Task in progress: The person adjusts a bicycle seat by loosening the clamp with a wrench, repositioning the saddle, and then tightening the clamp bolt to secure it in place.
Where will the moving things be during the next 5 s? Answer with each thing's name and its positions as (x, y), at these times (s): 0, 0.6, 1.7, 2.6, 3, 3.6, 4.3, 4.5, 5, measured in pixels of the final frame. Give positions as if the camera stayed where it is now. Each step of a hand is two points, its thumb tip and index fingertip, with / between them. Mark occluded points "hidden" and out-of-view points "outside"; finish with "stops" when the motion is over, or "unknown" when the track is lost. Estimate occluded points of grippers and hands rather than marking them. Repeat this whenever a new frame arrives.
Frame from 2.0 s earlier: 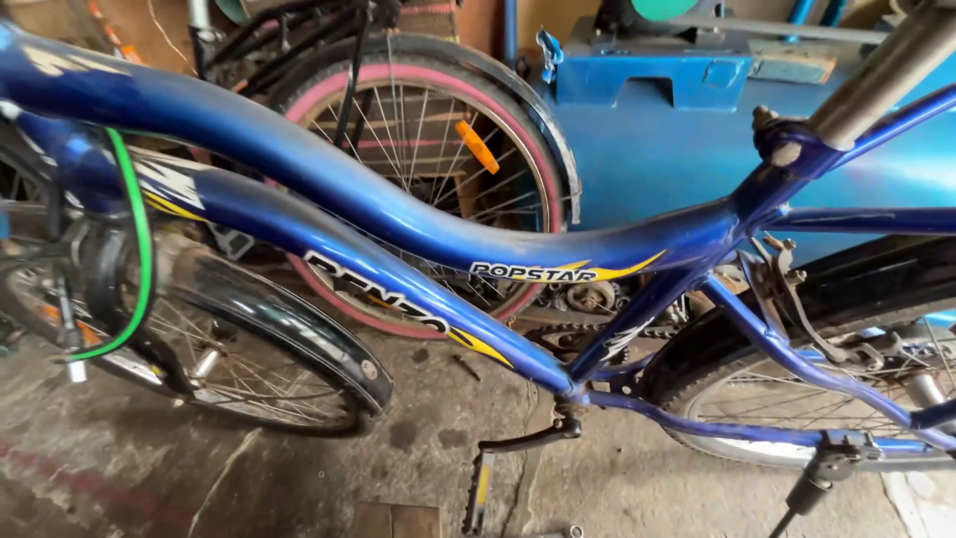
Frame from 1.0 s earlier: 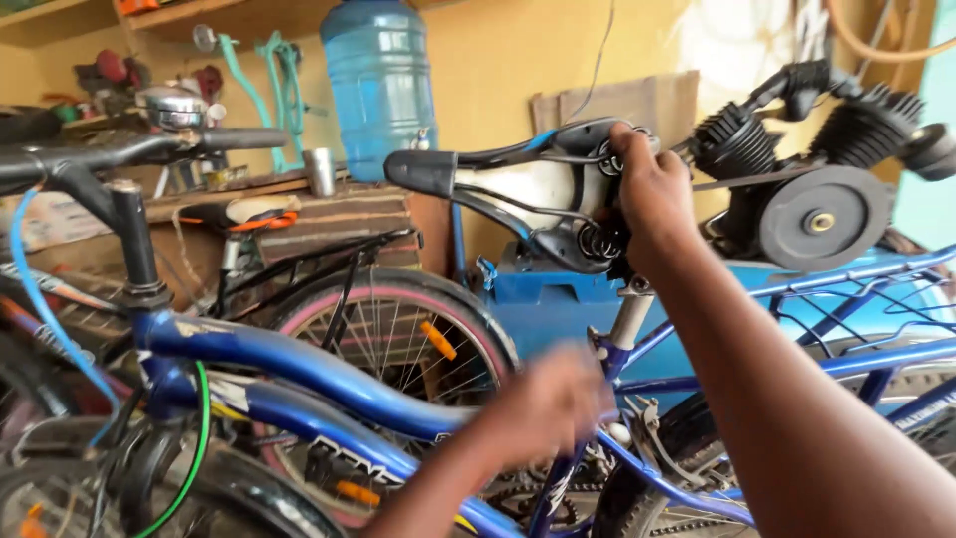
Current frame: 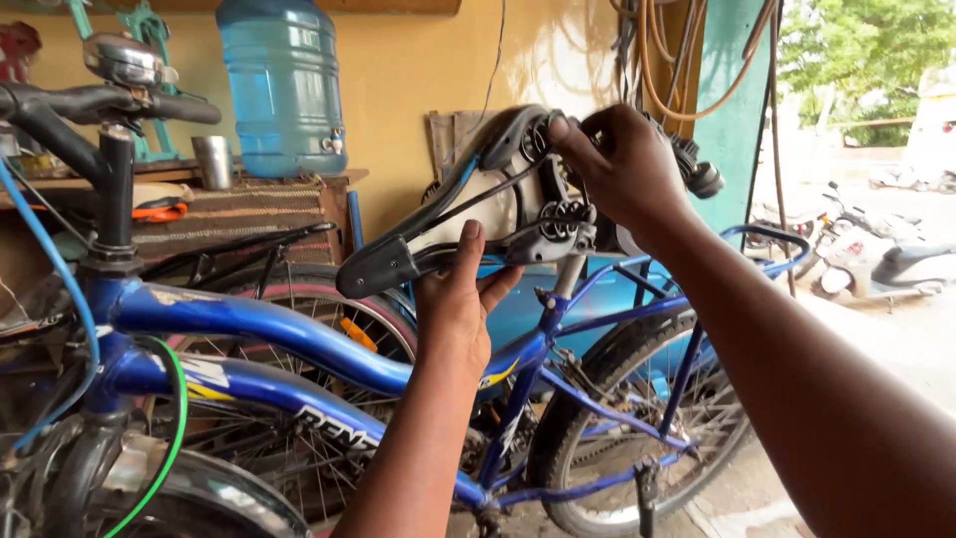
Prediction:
black and blue bicycle saddle: (478, 202) (535, 144) (565, 191) (570, 197) (567, 194) (572, 197) stops
left hand: (477, 227)/(486, 240) (513, 174)/(507, 175) (547, 240)/(566, 244) (555, 246)/(567, 245) (566, 254)/(571, 246) (563, 247)/(571, 242) (563, 247)/(573, 242) (564, 248)/(572, 243) (562, 244)/(565, 241)
right hand: (553, 127)/(586, 151) (632, 146)/(625, 187) (624, 199)/(622, 223) (634, 202)/(630, 225) (633, 199)/(631, 224) (635, 204)/(630, 229) (642, 208)/(643, 239) stops

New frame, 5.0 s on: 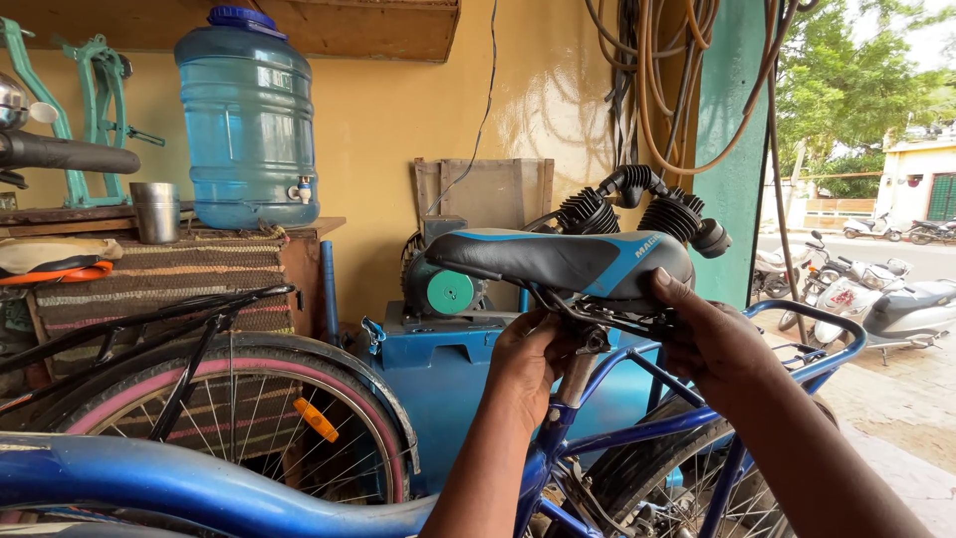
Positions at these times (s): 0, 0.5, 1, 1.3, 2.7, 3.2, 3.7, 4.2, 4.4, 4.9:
black and blue bicycle saddle: (571, 265) (570, 266) (562, 273) (564, 274) (562, 274) (557, 275) (559, 276) stops
left hand: (555, 316)/(558, 309) (551, 315)/(554, 310) (557, 319)/(568, 318) (556, 328)/(570, 323) (600, 362)/(580, 320) (577, 337)/(572, 317) (579, 333)/(572, 321) (580, 331)/(565, 312) stops
right hand: (666, 282)/(672, 319) (665, 281)/(671, 319) (657, 292)/(648, 324) (653, 295)/(648, 327) (655, 292)/(646, 329) (648, 293)/(643, 329) (647, 303)/(641, 332) (660, 301)/(647, 325) (685, 321)/(674, 337) (591, 347)/(602, 338)

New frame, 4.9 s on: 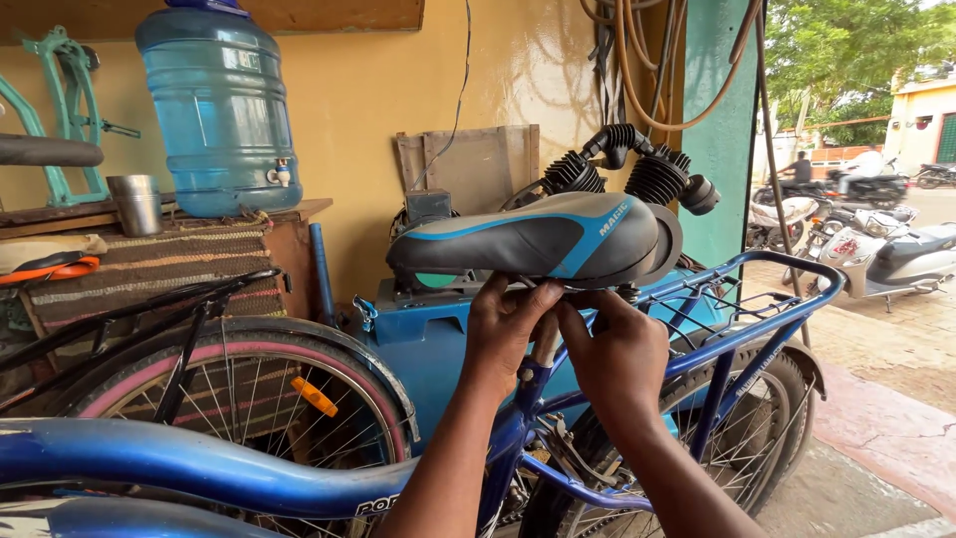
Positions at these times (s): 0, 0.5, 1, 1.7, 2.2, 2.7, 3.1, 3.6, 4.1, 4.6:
right hand: (564, 303)/(576, 294) (625, 304)/(627, 309) (601, 294)/(594, 322) (611, 362)/(613, 352) (607, 314)/(598, 302) (588, 303)/(585, 296) (585, 287)/(591, 288) (625, 323)/(596, 331) (583, 283)/(580, 289) (645, 298)/(628, 315)

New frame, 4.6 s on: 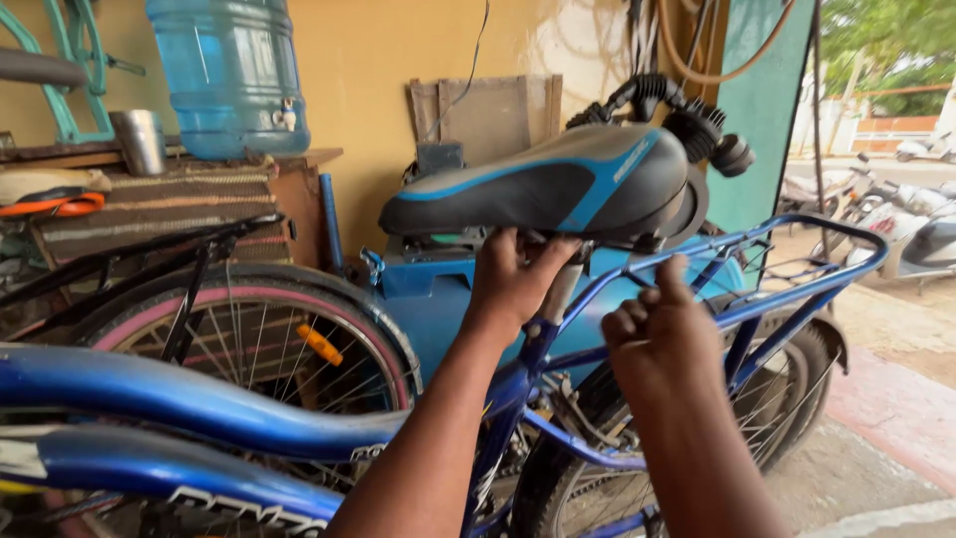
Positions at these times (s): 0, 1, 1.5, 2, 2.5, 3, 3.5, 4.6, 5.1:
left hand: (575, 240)/(554, 231) (578, 235)/(559, 226) (565, 230)/(570, 236) (571, 216)/(567, 232) (576, 239)/(568, 250) (572, 237)/(567, 240) (573, 242)/(569, 218) (577, 236)/(569, 217) (577, 235)/(570, 216)
right hand: (670, 252)/(650, 271) (646, 258)/(636, 251) (580, 264)/(599, 234) (579, 262)/(598, 240) (589, 261)/(590, 232) (586, 260)/(596, 239) (583, 261)/(592, 233) (588, 267)/(599, 247) (585, 265)/(598, 244)

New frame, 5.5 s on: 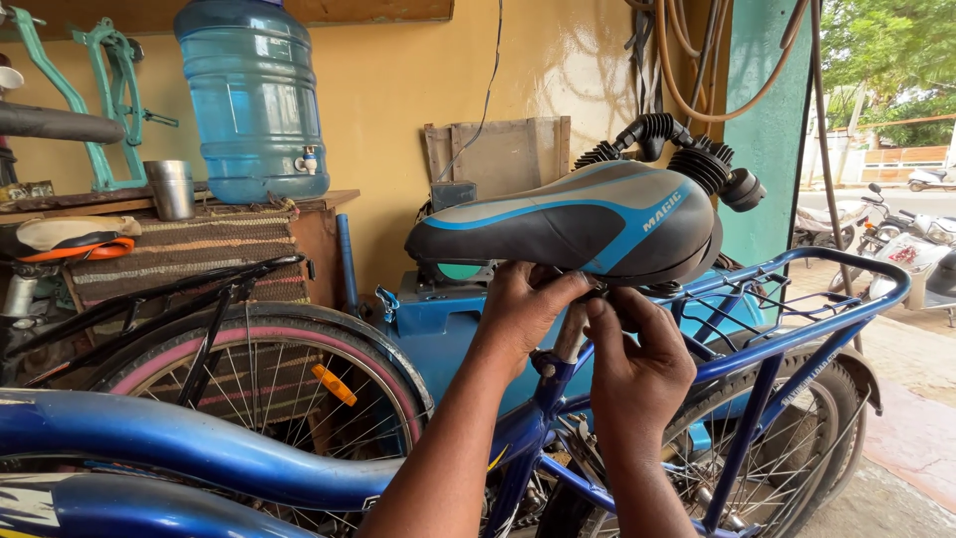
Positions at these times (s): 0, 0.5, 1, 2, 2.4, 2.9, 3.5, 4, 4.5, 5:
right hand: (606, 306)/(615, 289) (622, 299)/(610, 293) (602, 305)/(607, 290) (596, 304)/(615, 293) (588, 305)/(613, 307) (577, 309)/(610, 313) (581, 313)/(618, 316) (604, 300)/(614, 304) (582, 310)/(599, 314) (609, 303)/(627, 292)

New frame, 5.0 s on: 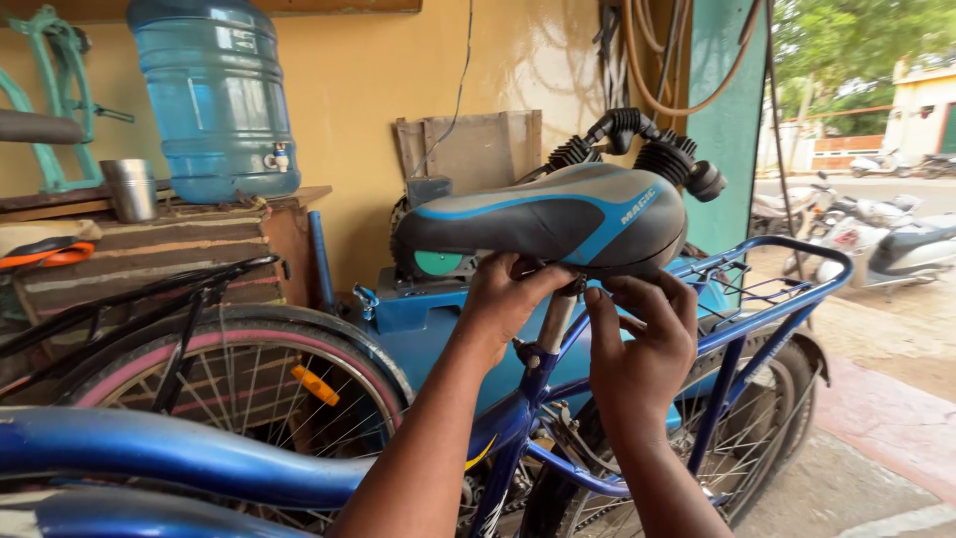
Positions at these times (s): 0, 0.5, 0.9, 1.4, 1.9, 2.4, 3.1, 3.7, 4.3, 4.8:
left hand: (566, 271)/(563, 257) (512, 259)/(540, 262) (532, 265)/(546, 262) (524, 254)/(545, 264) (530, 260)/(545, 256) (526, 265)/(542, 264) (526, 258)/(540, 273) (518, 264)/(539, 262) (533, 284)/(546, 261) (526, 281)/(540, 257)
right hand: (590, 291)/(606, 280) (562, 298)/(570, 276) (561, 300)/(563, 279) (564, 299)/(571, 286) (566, 303)/(574, 294) (568, 307)/(577, 285) stops

